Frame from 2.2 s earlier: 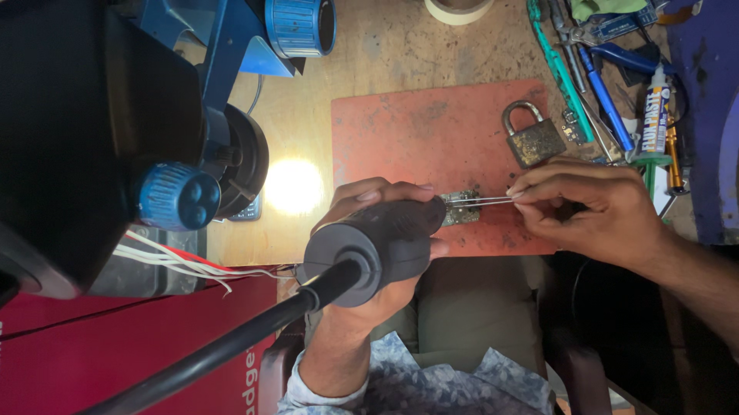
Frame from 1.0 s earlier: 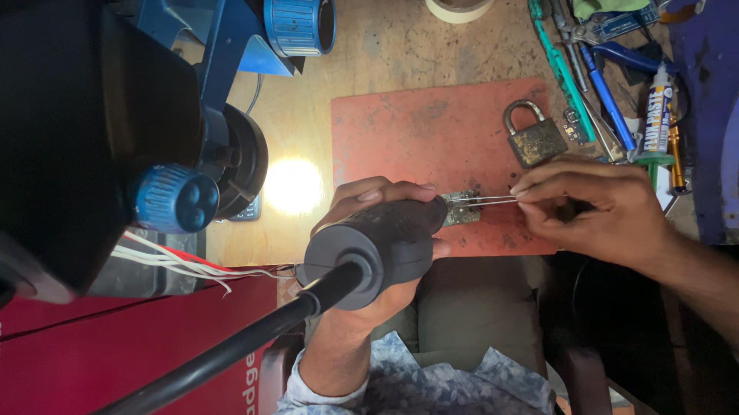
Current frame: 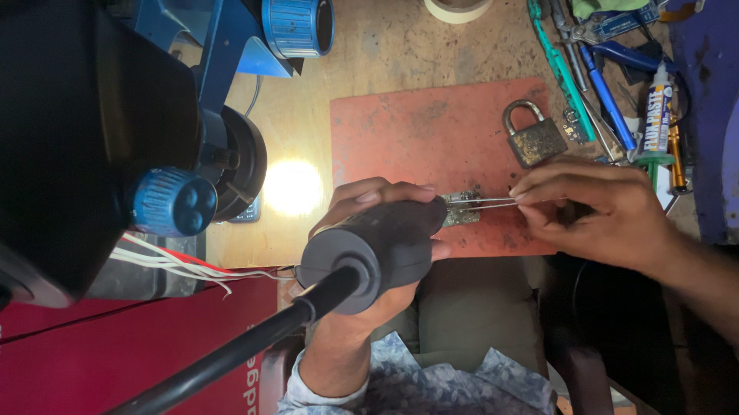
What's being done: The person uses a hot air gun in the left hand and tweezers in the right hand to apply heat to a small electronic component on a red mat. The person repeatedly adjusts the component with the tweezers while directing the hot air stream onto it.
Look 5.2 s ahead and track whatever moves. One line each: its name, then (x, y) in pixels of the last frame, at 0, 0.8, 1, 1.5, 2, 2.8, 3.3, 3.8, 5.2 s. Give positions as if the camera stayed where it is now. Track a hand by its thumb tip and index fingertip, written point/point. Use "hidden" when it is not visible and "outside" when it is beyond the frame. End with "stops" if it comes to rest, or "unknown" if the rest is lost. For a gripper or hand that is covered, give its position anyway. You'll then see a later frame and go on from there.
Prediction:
black hot air gun: (372, 248) (374, 245) (374, 246) (369, 248) (392, 249) (406, 246) (407, 243) (412, 241) (413, 241)
metal tweezers: (506, 202) (505, 200) (505, 200) (532, 173) (565, 152) (542, 188) (539, 190) stops
tiny black chip: hidden hidden hidden (465, 173) (477, 161) stops
left hand: (445, 249)/(379, 194) (445, 243)/(380, 192) (444, 242)/(377, 194) (444, 244)/(371, 193) (469, 254)/(406, 182) (477, 258)/(424, 191) (475, 250)/(422, 188) (475, 245)/(429, 189) (484, 249)/(431, 189)
right hand: (526, 215)/(523, 197) (527, 210)/(519, 193) (528, 211)/(519, 193) (546, 184)/(550, 166) (579, 174)/(581, 141) (566, 208)/(562, 186) (562, 210)/(560, 188) (564, 213)/(559, 190) (561, 214)/(555, 192)

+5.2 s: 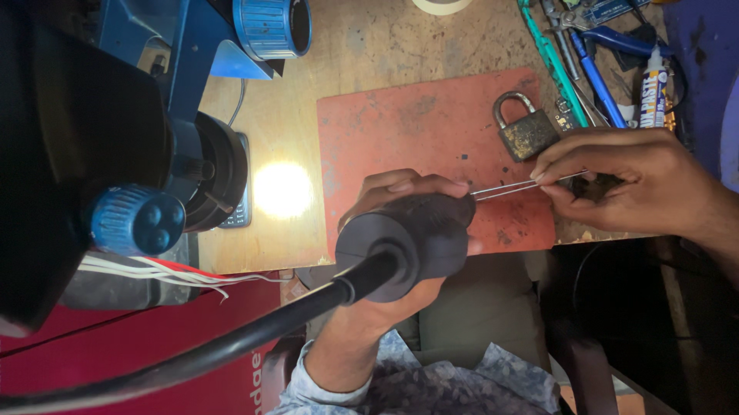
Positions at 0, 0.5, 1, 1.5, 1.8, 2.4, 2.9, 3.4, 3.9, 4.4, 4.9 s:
black hot air gun: (405, 240) (404, 242) (406, 245) (406, 248) (402, 248) (394, 253) (395, 252) (395, 252) (392, 255) (385, 263) (385, 265)
tiny silver component: hidden hidden hidden hidden hidden hidden hidden hidden hidden (467, 194) (473, 178)
left hand: (477, 244)/(420, 186) (475, 247)/(417, 183) (479, 253)/(422, 192) (479, 259)/(425, 192) (479, 258)/(424, 192) (467, 270)/(406, 196) (468, 273)/(406, 199) (470, 273)/(406, 200) (471, 266)/(407, 197) (472, 259)/(397, 198) (475, 264)/(400, 200)
right hand: (554, 206)/(547, 183) (553, 205)/(548, 183) (554, 205)/(549, 184) (553, 206)/(549, 185) (553, 204)/(548, 183) (548, 203)/(533, 186) (547, 204)/(543, 178) (547, 210)/(549, 186) (545, 210)/(543, 178) (548, 208)/(550, 181) (549, 189)/(558, 171)

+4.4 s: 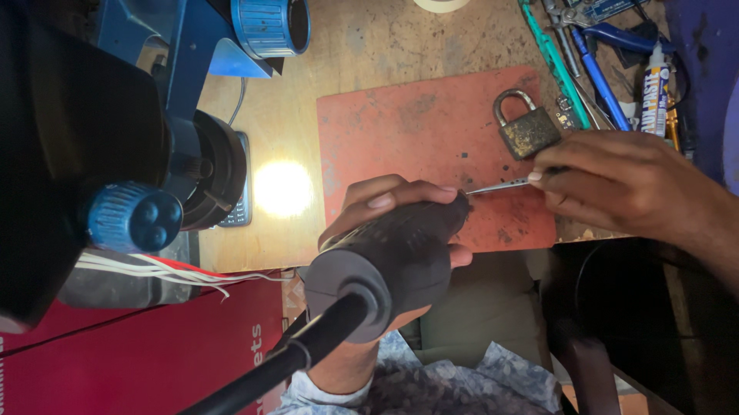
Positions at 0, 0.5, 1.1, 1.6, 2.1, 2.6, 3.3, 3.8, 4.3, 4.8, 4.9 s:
black hot air gun: (383, 264) (383, 266) (367, 265) (369, 264) (372, 265) (390, 251) (383, 248) (373, 200) (373, 151) (379, 167) (379, 173)
tiny silver component: (466, 194) (472, 178) (473, 176) (477, 163) stops
left hand: (472, 260)/(394, 198) (475, 265)/(398, 200) (461, 255)/(378, 201) (463, 254)/(379, 200) (465, 256)/(383, 201) (468, 264)/(397, 183) (465, 252)/(401, 169) (457, 235)/(440, 166) (459, 211)/(449, 133) (463, 220)/(450, 143) (464, 222)/(452, 146)
right hand: (549, 207)/(551, 180) (550, 189)/(559, 171) (544, 193)/(547, 177) (548, 193)/(546, 177) (544, 203)/(533, 180) (541, 196)/(533, 181) (541, 199)/(535, 179) (537, 196)/(537, 184) (541, 193)/(543, 182) (541, 189)/(539, 179) (541, 189)/(538, 177)

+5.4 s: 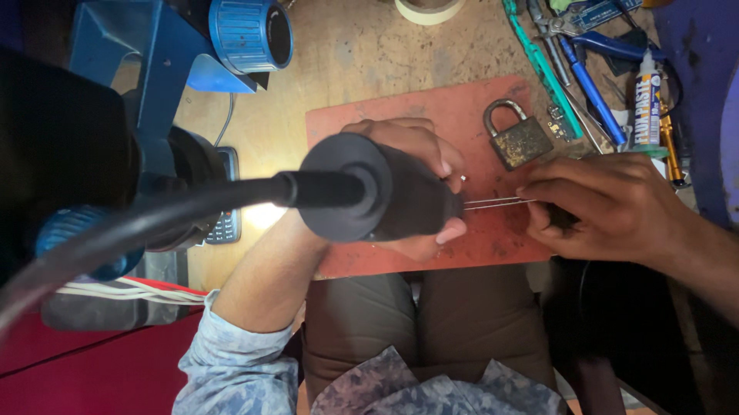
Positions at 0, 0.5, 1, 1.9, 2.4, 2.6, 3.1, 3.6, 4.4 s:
black hot air gun: (376, 190) (386, 208) (386, 206) (387, 200) (386, 205) (388, 205) (388, 205) (390, 211) (384, 214)
left hand: (457, 232)/(440, 164) (471, 240)/(450, 170) (469, 236)/(448, 170) (468, 231)/(445, 160) (468, 235)/(445, 167) (467, 239)/(446, 169) (467, 235)/(446, 167) (466, 250)/(449, 176) (453, 263)/(444, 180)

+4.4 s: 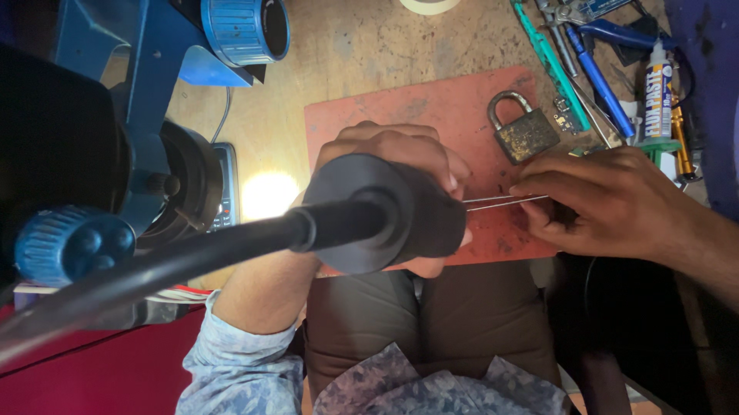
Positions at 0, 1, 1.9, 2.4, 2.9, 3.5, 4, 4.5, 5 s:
black hot air gun: (383, 214) (360, 191) (360, 191) (359, 194) (371, 204) (372, 208) (373, 215) stops
left hand: (454, 264)/(445, 180) (447, 231)/(429, 168) (450, 226)/(428, 160) (456, 226)/(431, 161) (464, 230)/(440, 167) (469, 230)/(444, 171) (470, 239)/(447, 178) stops

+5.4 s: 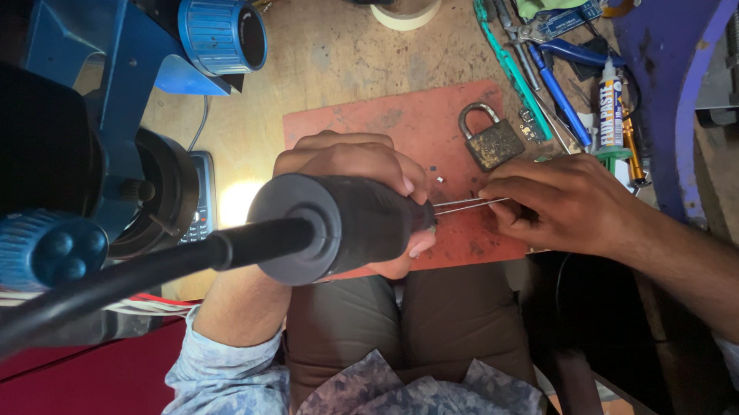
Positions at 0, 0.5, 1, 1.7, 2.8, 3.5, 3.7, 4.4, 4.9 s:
black hot air gun: (336, 224) (338, 225) (341, 229) (335, 229) (330, 235) (332, 238) (332, 237) (336, 236) (344, 236)

